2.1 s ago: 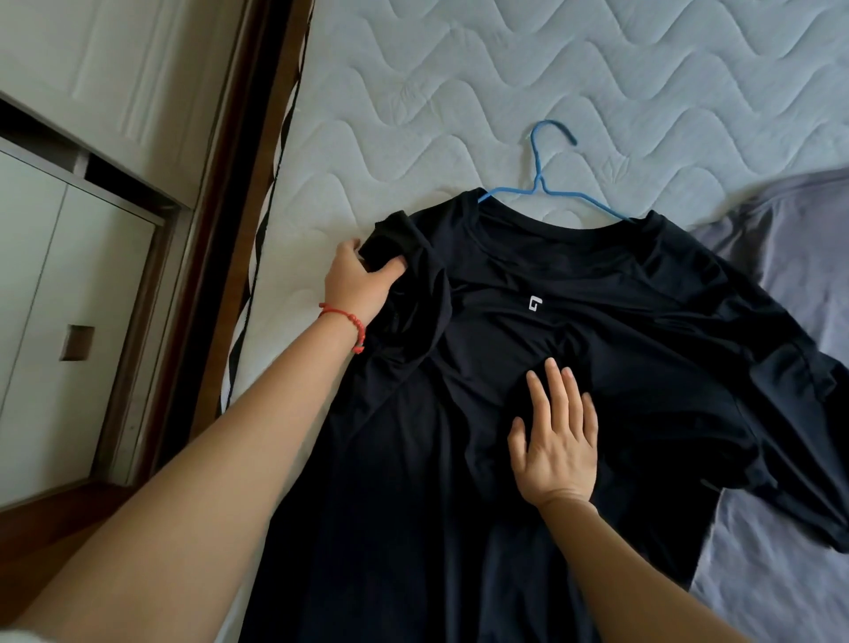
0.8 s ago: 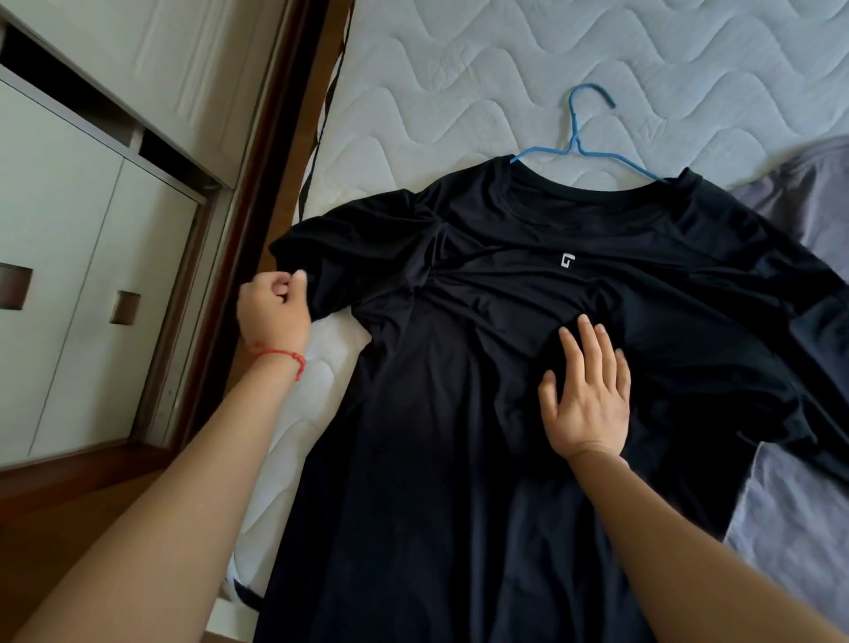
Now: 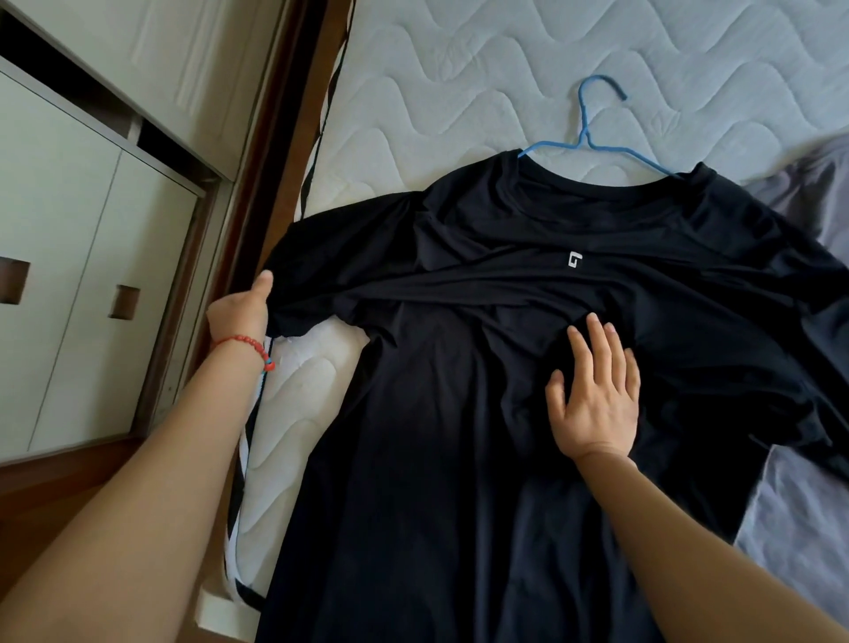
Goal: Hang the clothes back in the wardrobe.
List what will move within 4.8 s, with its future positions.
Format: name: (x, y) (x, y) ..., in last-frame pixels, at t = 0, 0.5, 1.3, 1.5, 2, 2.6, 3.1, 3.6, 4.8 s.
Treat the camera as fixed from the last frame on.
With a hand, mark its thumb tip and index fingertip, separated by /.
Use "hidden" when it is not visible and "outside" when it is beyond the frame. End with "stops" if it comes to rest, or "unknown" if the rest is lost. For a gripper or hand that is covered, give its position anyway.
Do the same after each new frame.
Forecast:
black T-shirt on blue hanger: (531, 448) (529, 440) (526, 427) (516, 432) (528, 426) (526, 461) (524, 470) (531, 470) (573, 447)
left hand: (273, 272)/(272, 304) (322, 216)/(303, 200) (352, 189)/(336, 166) (369, 306)/(359, 284) (366, 461)/(333, 439) (329, 584)/(315, 609) (327, 590)/(306, 559) (473, 344)/(466, 319) (575, 148)/(552, 155)
right hand: (557, 368)/(576, 329) (559, 368)/(577, 329) (559, 368)/(577, 328) (557, 369)/(574, 327) (662, 585)/(702, 554) outside outside (667, 437)/(693, 404) outside/(837, 284)

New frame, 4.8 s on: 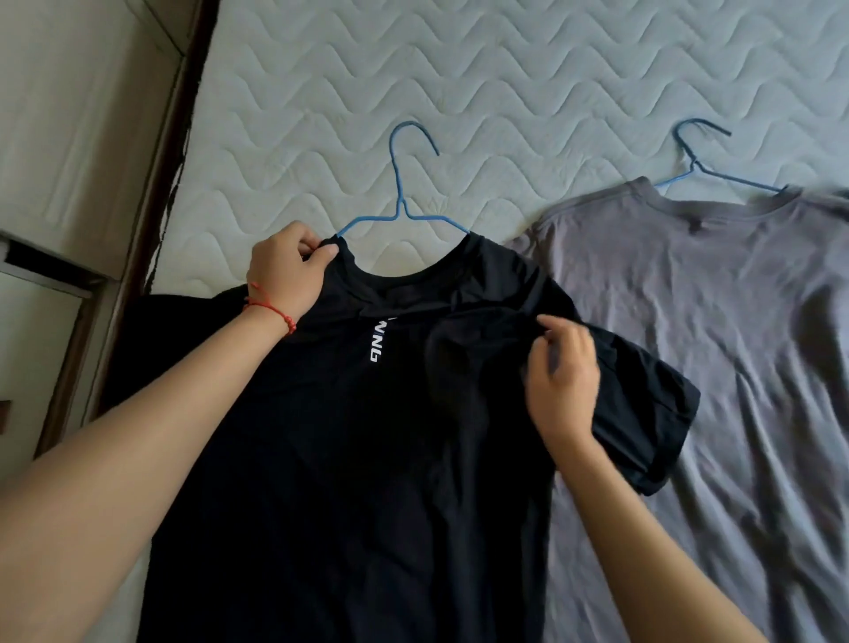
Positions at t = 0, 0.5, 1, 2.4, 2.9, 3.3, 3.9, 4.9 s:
black T-shirt on blue hanger: (365, 484) (420, 481) (420, 473) hidden hidden hidden hidden hidden
gray T-shirt on blue hanger: (743, 424) (693, 378) (658, 350) outside hidden hidden hidden hidden
left hand: (328, 241)/(318, 247) (355, 255)/(344, 261) (355, 254)/(346, 260) unknown
right hand: (541, 335)/(540, 317) (650, 204)/(641, 207) (622, 195)/(626, 200) unknown

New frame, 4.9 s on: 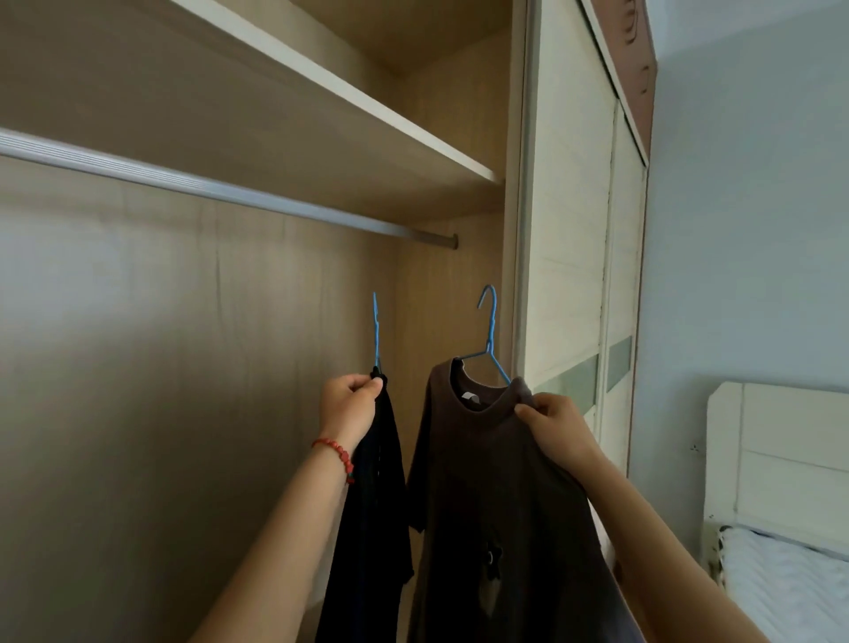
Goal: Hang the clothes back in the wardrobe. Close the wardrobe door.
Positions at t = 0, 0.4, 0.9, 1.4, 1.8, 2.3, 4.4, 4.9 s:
black T-shirt on blue hanger: (371, 530) (397, 398) (387, 353) (372, 347) (374, 358) (389, 381) hidden hidden
gray T-shirt on blue hanger: (504, 537) (482, 397) (455, 357) (432, 345) (434, 356) (452, 375) hidden hidden
left hand: (377, 376)/(384, 388) (390, 291)/(391, 295) (379, 246)/(376, 248) (373, 261)/(381, 264) (374, 274)/(376, 276) (375, 300)/(384, 309) unknown
right hand: (518, 403)/(517, 419) (488, 313)/(488, 327) (458, 281)/(455, 293) (435, 275)/(431, 280) (434, 286)/(433, 291) (451, 319)/(460, 301) outside unknown

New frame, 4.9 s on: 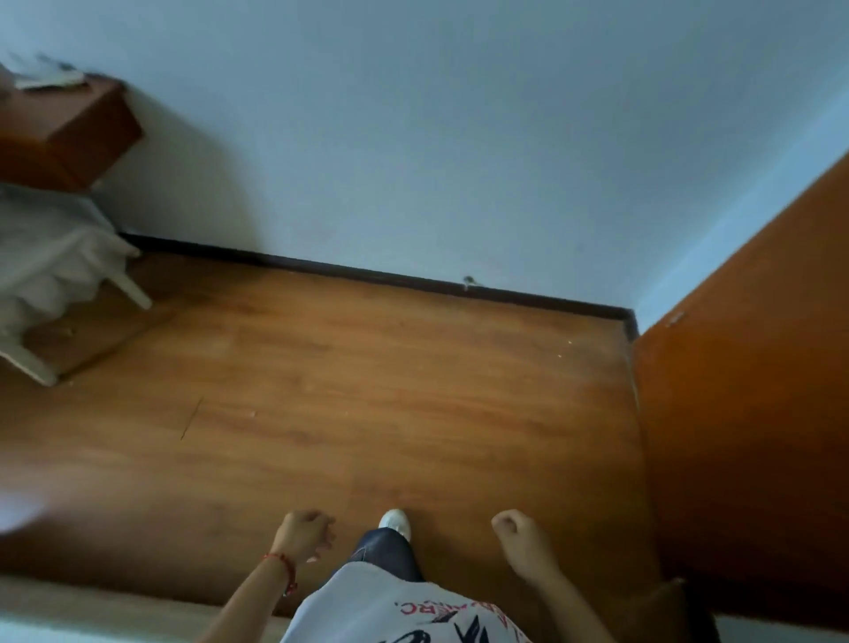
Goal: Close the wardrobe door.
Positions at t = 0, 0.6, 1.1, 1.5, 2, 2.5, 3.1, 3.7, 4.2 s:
left hand: (328, 524)/(332, 534) (249, 414)/(256, 418) (108, 456)/(115, 450) outside outside outside outside outside outside
right hand: (493, 514)/(488, 519) (380, 370)/(376, 373) (207, 308)/(201, 305) (20, 330)/(21, 334) outside outside outside outside outside

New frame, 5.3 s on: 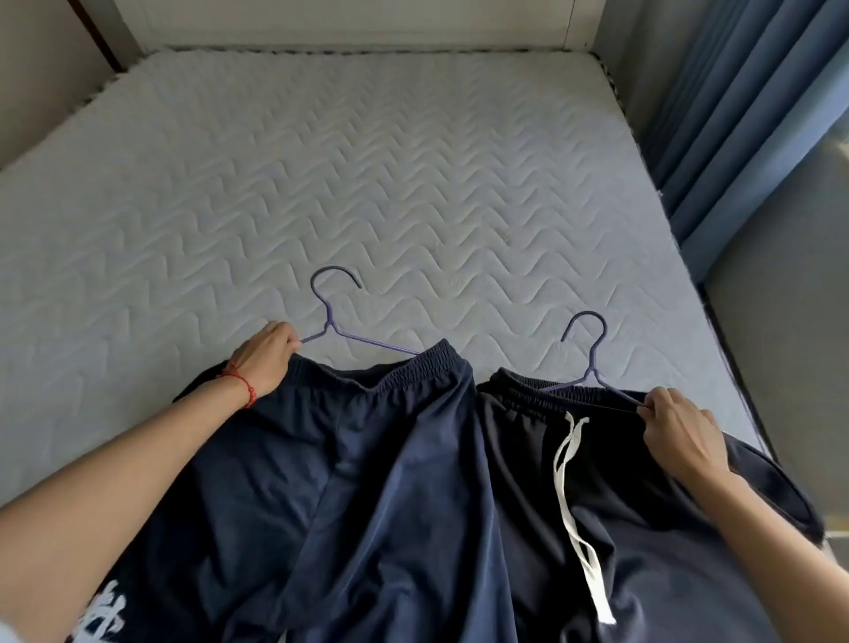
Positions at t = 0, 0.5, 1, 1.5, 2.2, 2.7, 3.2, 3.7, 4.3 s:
navy shorts on purple hanger: (325, 504) (201, 508) hidden hidden hidden hidden hidden hidden hidden
black drawstring pants on purple hanger: (624, 544) (717, 527) hidden hidden hidden hidden hidden hidden hidden
left hand: (292, 336)/(291, 345) (60, 228)/(82, 251) unknown
right hand: (648, 404)/(652, 411) (758, 328)/(755, 333) unknown

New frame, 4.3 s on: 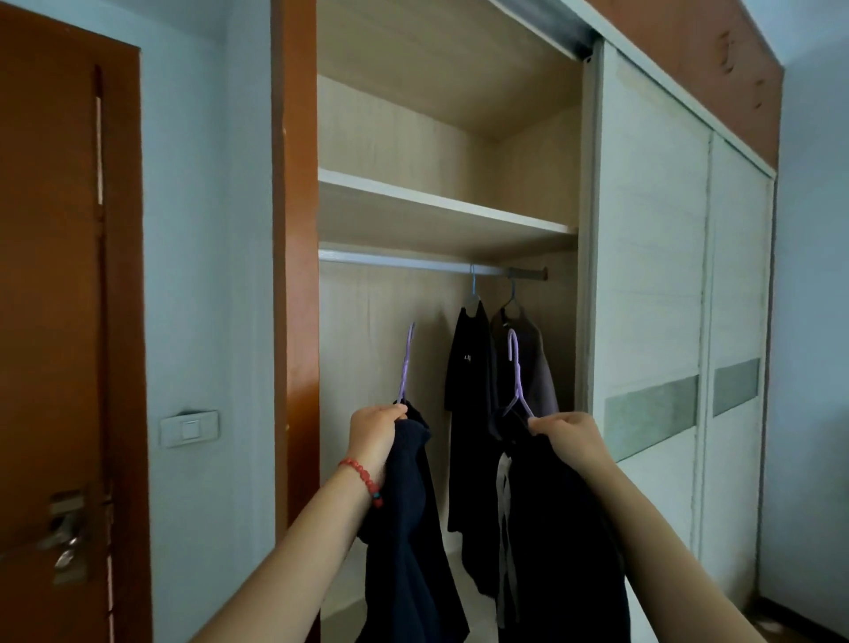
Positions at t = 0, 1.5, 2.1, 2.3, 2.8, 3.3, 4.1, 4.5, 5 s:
black T-shirt on blue hanger: (471, 424) (471, 424) (471, 424) (471, 424) (471, 424) (471, 424) (458, 378) (440, 380) (447, 384)
navy shorts on purple hanger: (409, 537) (420, 370) (385, 357) (368, 363) (334, 380) (336, 354) stops
black drawstring pants on purple hanger: (564, 557) (470, 374) (434, 359) (420, 370) (410, 376) (420, 376) (413, 375) stops
left hand: (405, 407)/(411, 412) (407, 303)/(408, 303) (362, 284)/(366, 288) (349, 290)/(344, 292) (314, 301)/(304, 303) (392, 284)/(380, 299) (401, 301)/(394, 302) stops
right hand: (530, 423)/(535, 442) (457, 303)/(459, 310) (420, 283)/(418, 288) (410, 301)/(409, 304) (401, 303)/(400, 306) (429, 286)/(428, 296) (463, 313)/(465, 317) (463, 317)/(467, 321) (475, 318)/(474, 324)

